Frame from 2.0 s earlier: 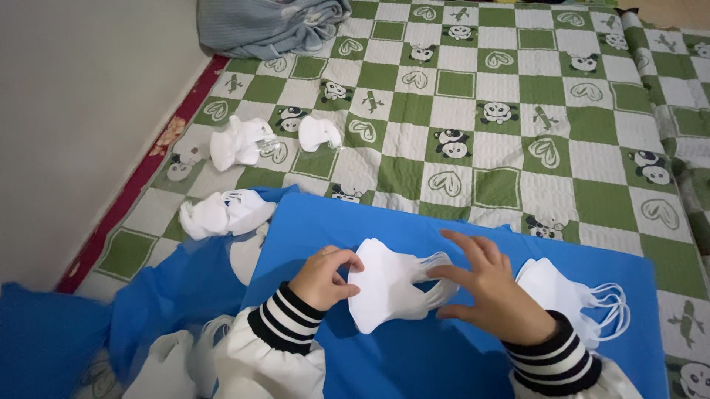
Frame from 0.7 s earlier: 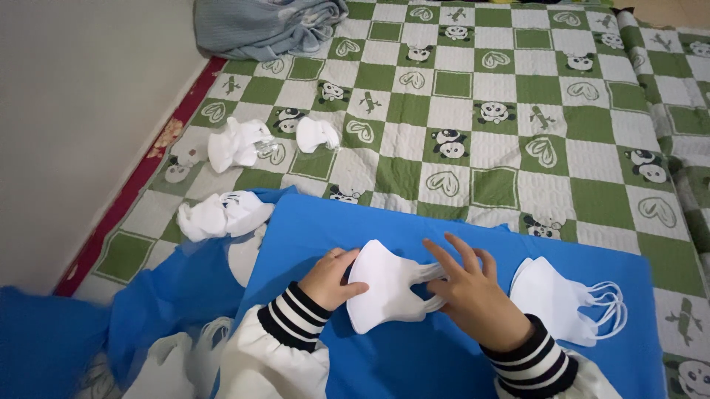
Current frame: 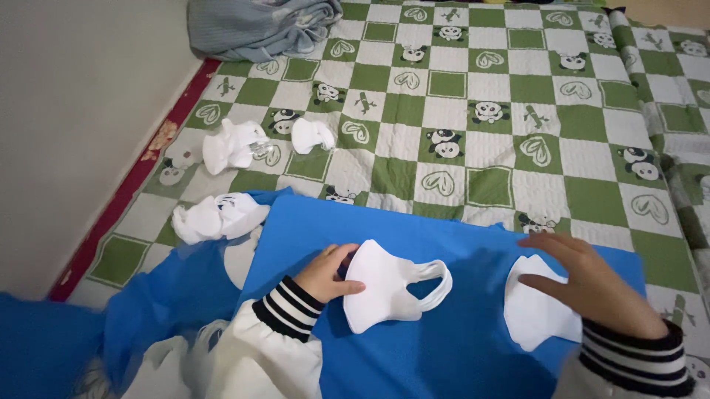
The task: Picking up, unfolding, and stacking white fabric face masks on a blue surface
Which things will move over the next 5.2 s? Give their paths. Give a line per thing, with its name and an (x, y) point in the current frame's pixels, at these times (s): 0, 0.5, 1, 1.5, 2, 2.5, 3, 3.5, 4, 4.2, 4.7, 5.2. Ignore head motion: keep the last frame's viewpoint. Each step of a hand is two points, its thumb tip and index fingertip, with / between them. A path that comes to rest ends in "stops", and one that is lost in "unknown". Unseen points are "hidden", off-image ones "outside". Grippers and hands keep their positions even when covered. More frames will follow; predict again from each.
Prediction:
white fabric face mask: (545, 306) (545, 306) (540, 296) (537, 292) (546, 287) (520, 314) (425, 368) (383, 283) (385, 286) (382, 290) stops
left hand: (364, 286)/(357, 246) (364, 285)/(359, 245) (364, 285)/(360, 245) (363, 287)/(360, 244) (364, 286)/(358, 243) (378, 290)/(380, 246) (397, 351)/(422, 341) (349, 290)/(362, 264) (353, 286)/(358, 267) (358, 288)/(355, 270) (353, 289)/(353, 271) (353, 282)/(353, 263)
right hand: (522, 282)/(513, 246) (534, 278)/(535, 244) (533, 275)/(538, 259) (539, 265)/(546, 257) (551, 250)/(548, 253) (544, 272)/(535, 266) (439, 322)/(429, 309) (447, 296)/(438, 271) (446, 265)/(438, 253) (444, 272)/(438, 258) (441, 283)/(438, 259) (442, 284)/(439, 258)

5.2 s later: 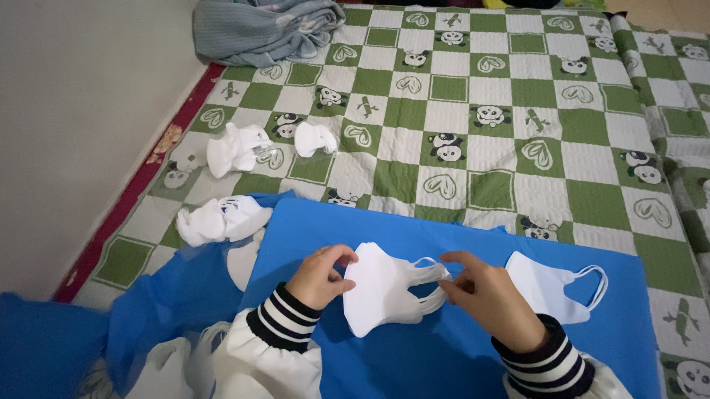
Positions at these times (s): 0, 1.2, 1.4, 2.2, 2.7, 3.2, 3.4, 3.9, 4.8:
white fabric face mask: (544, 288) (544, 288) (535, 301) (531, 327) (455, 357) (395, 316) (381, 290) (381, 287) hidden
left hand: (354, 283)/(355, 264) (356, 282)/(353, 253) (355, 282)/(352, 254) (354, 283)/(351, 258) (402, 321)/(413, 307) (378, 320)/(362, 318) (359, 294)/(355, 284) (356, 292)/(350, 263) (368, 291)/(353, 257)
right hand: (442, 285)/(440, 259) (537, 276)/(536, 254) (537, 279)/(536, 257) (541, 303)/(540, 303) (459, 325)/(465, 320) (457, 309)/(445, 283) (455, 282)/(446, 260) (441, 268)/(441, 253) (439, 274)/(435, 254)

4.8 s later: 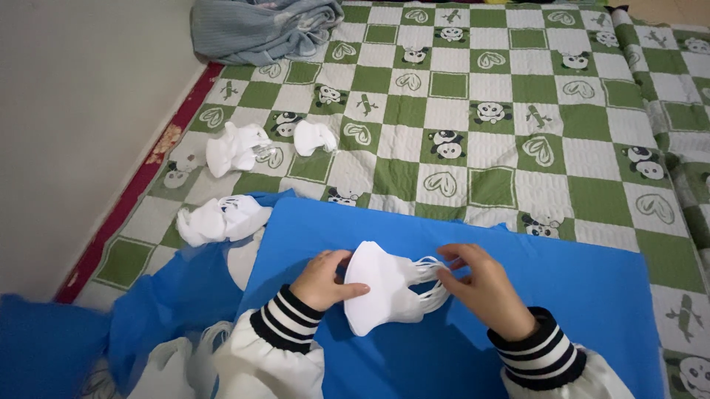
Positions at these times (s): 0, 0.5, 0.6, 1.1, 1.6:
stack of white face masks: (387, 289) (387, 293) (387, 295) (402, 273) (408, 280)
left hand: (368, 289)/(353, 255) (374, 297)/(360, 263) (373, 299)/(361, 265) (377, 280)/(374, 242) (397, 283)/(389, 256)
right hand: (439, 272)/(436, 252) (442, 294)/(427, 263) (444, 295)/(427, 276) (449, 289)/(435, 267) (445, 320)/(431, 252)

